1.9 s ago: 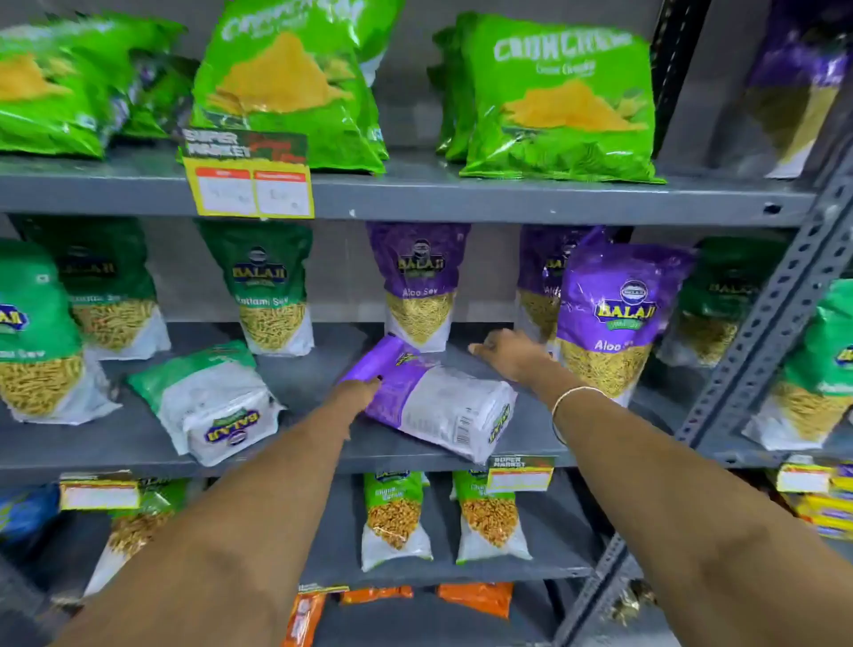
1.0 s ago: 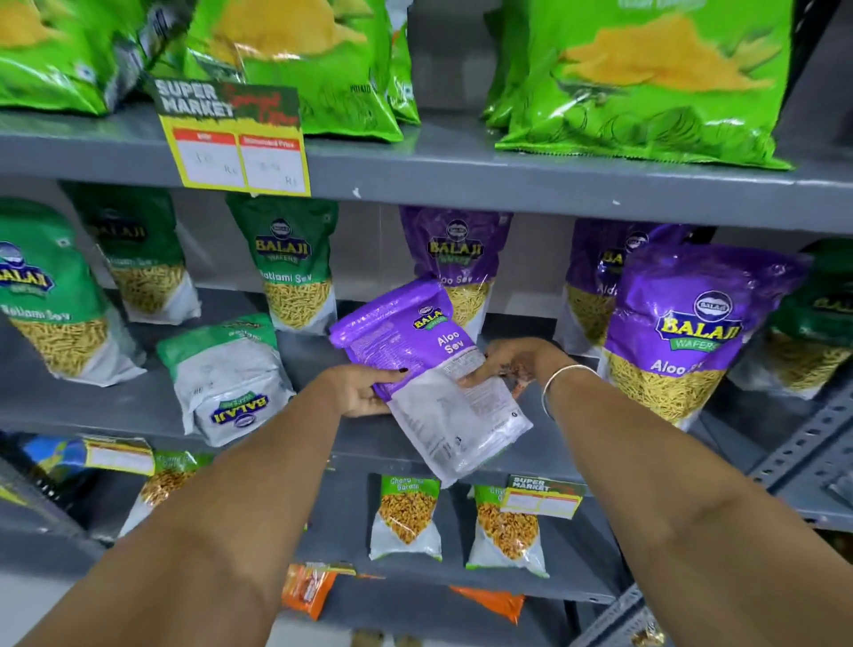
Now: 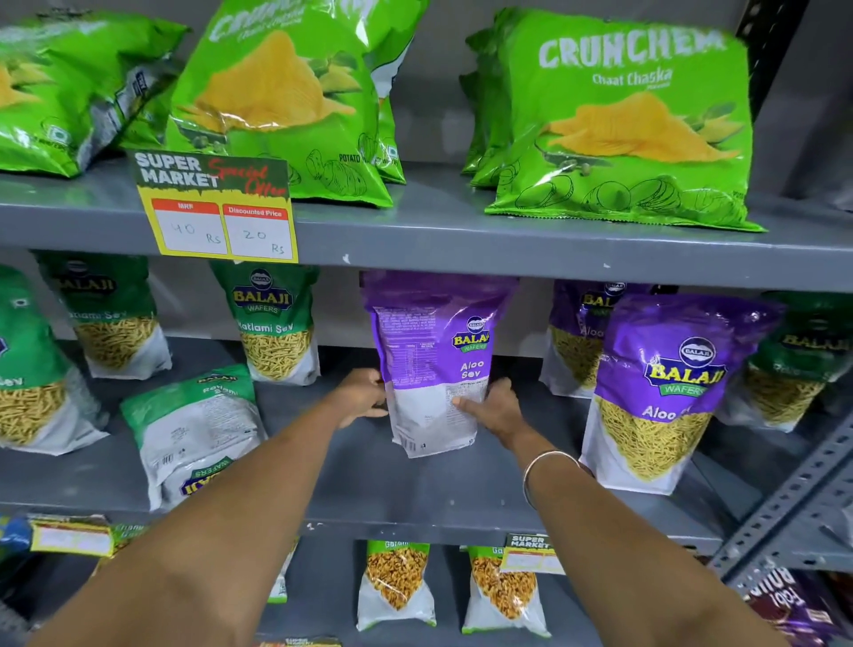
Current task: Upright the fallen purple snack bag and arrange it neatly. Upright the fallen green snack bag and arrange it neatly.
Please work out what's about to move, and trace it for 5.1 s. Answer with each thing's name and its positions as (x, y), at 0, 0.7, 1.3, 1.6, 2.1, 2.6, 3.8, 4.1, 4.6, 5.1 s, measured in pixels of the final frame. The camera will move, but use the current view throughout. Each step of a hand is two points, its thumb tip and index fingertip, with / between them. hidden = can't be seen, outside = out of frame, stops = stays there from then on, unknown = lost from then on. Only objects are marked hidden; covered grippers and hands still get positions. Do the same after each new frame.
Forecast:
purple Balaji Aloo Sev snack bag: (435, 363) (430, 364) (440, 364) (439, 364) (435, 364) (437, 363) (406, 362) stops
green Balaji Ratlami Sev snack bag: (197, 434) (197, 434) (197, 434) (197, 434) (197, 434) (197, 434) (175, 436) (160, 399) (223, 358) (236, 360)
left hand: (390, 400)/(401, 386) (421, 411)/(406, 373) (409, 413)/(392, 378) (410, 414)/(385, 377) (415, 413)/(394, 383) (396, 411)/(375, 388) (156, 434)/(156, 436) (138, 416)/(128, 413) (191, 394)/(193, 358) (185, 386)/(204, 380)
right hand: (454, 402)/(485, 390) (417, 429)/(445, 382) (469, 417)/(466, 384) (456, 421)/(463, 387) (461, 416)/(461, 387) (475, 443)/(482, 444) (195, 438)/(219, 434) (190, 421)/(225, 406) (243, 417)/(279, 382) (262, 413)/(299, 395)

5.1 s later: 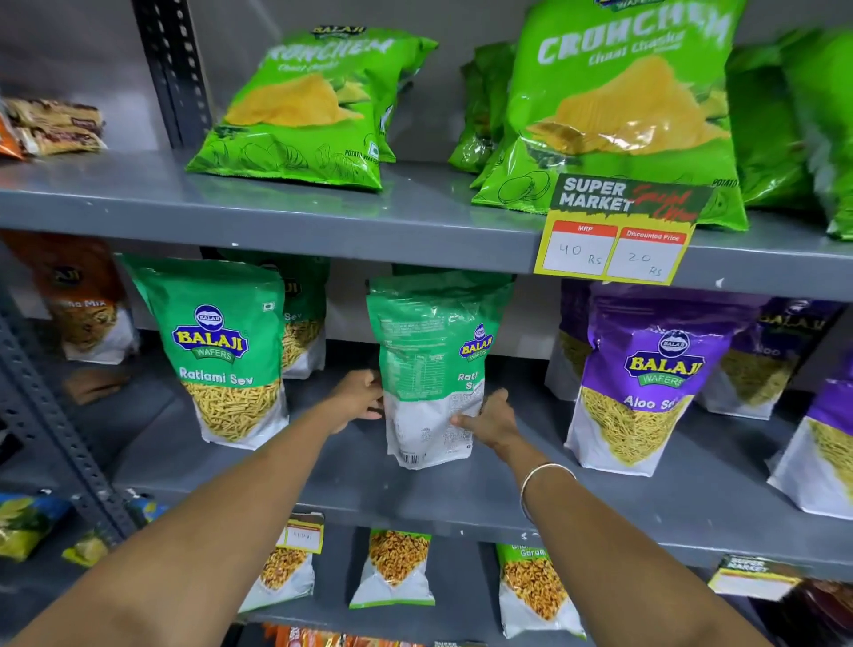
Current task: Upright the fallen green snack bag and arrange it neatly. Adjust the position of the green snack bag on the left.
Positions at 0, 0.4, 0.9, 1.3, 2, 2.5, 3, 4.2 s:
green Balaji Ratlami Sev snack bag: (219, 350) (219, 350) (219, 350) (219, 350) (219, 350) (219, 350) (219, 350) (222, 371)
left hand: (387, 390)/(395, 385) (405, 403)/(403, 389) (421, 414)/(409, 392) (412, 423)/(399, 397) (415, 425)/(397, 399) (417, 422)/(396, 398) (275, 445)/(268, 457) (200, 455)/(204, 419)
right hand: (452, 420)/(487, 403) (449, 421)/(468, 398) (427, 442)/(448, 398) (473, 435)/(462, 387) (481, 418)/(473, 397) (465, 423)/(464, 400) (400, 460)/(415, 471) (222, 451)/(267, 410)

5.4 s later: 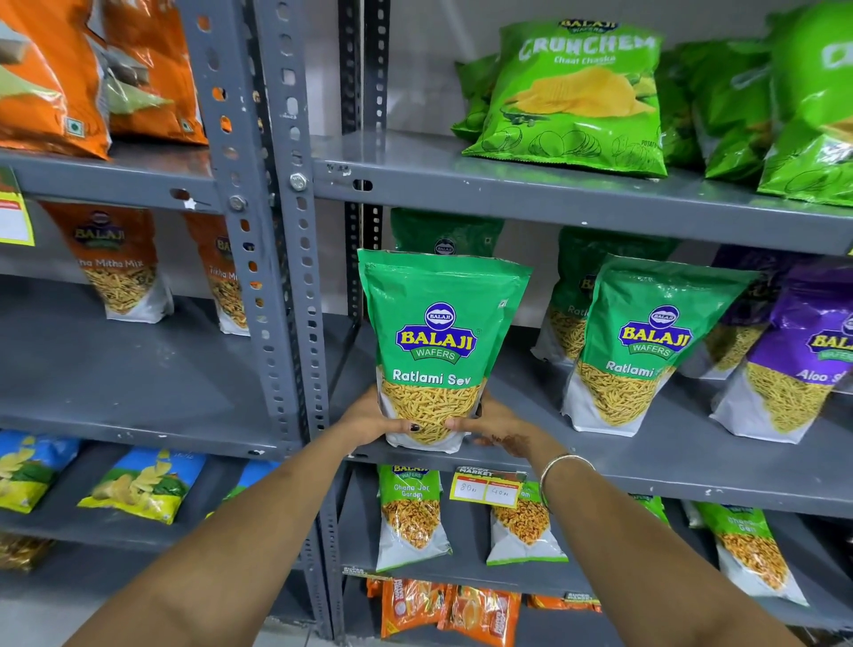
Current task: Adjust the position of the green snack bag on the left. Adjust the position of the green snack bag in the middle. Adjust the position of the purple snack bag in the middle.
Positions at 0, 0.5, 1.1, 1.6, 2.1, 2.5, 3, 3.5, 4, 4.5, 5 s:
purple Balaji Aloo Sev snack bag: (800, 354) (800, 354) (800, 354) (800, 354) (800, 354) (800, 354) (800, 354) (800, 354) (796, 355) (849, 388) outside
green Balaji Ratlami Sev snack bag: (642, 344) (642, 344) (642, 344) (642, 349) (657, 368) stops
left hand: (415, 427)/(397, 392) (404, 434)/(374, 392) (598, 412)/(550, 377) (602, 419)/(563, 386) (617, 437)/(574, 402) (621, 437)/(575, 399) (627, 430)/(563, 377) (780, 435)/(736, 389) (771, 422)/(723, 391) (826, 459)/(760, 425) (833, 462)/(761, 429)
right hand: (442, 424)/(455, 388) (472, 417)/(489, 392) (655, 420)/(660, 396) (640, 418)/(631, 384) (655, 437)/(648, 402) (653, 437)/(648, 405) (681, 438)/(687, 407) (818, 440)/(825, 418) (808, 427)/(783, 398) (849, 465)/(818, 432) (850, 467)/(820, 437)

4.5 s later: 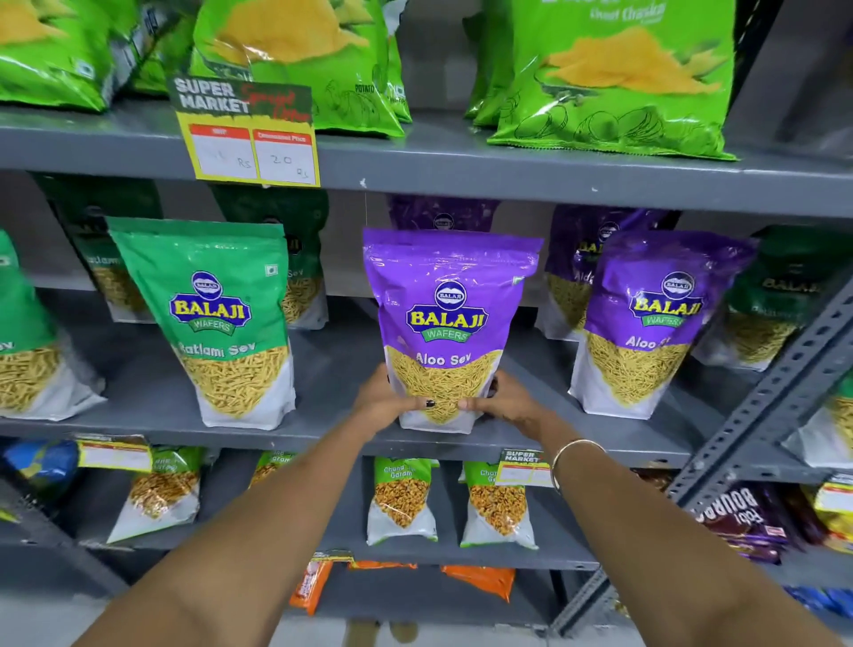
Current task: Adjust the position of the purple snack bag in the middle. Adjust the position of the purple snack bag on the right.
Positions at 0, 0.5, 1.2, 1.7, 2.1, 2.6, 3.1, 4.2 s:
purple Balaji Aloo Sev snack bag: (653, 324) (653, 324) (653, 324) (627, 323) (626, 327) (633, 343) (631, 343) (653, 344)
left hand: (430, 403)/(401, 375) (432, 406)/(398, 378) (493, 416)/(462, 363) (607, 400)/(566, 361) (604, 400)/(580, 377) (625, 419)/(581, 398) (621, 418)/(580, 396) (632, 390)/(585, 347)
right hand: (459, 408)/(466, 379) (457, 410)/(467, 383) (573, 409)/(612, 396) (638, 398)/(635, 376) (627, 403)/(643, 377) (638, 423)/(646, 393) (638, 419)/(649, 393) (660, 396)/(684, 374)

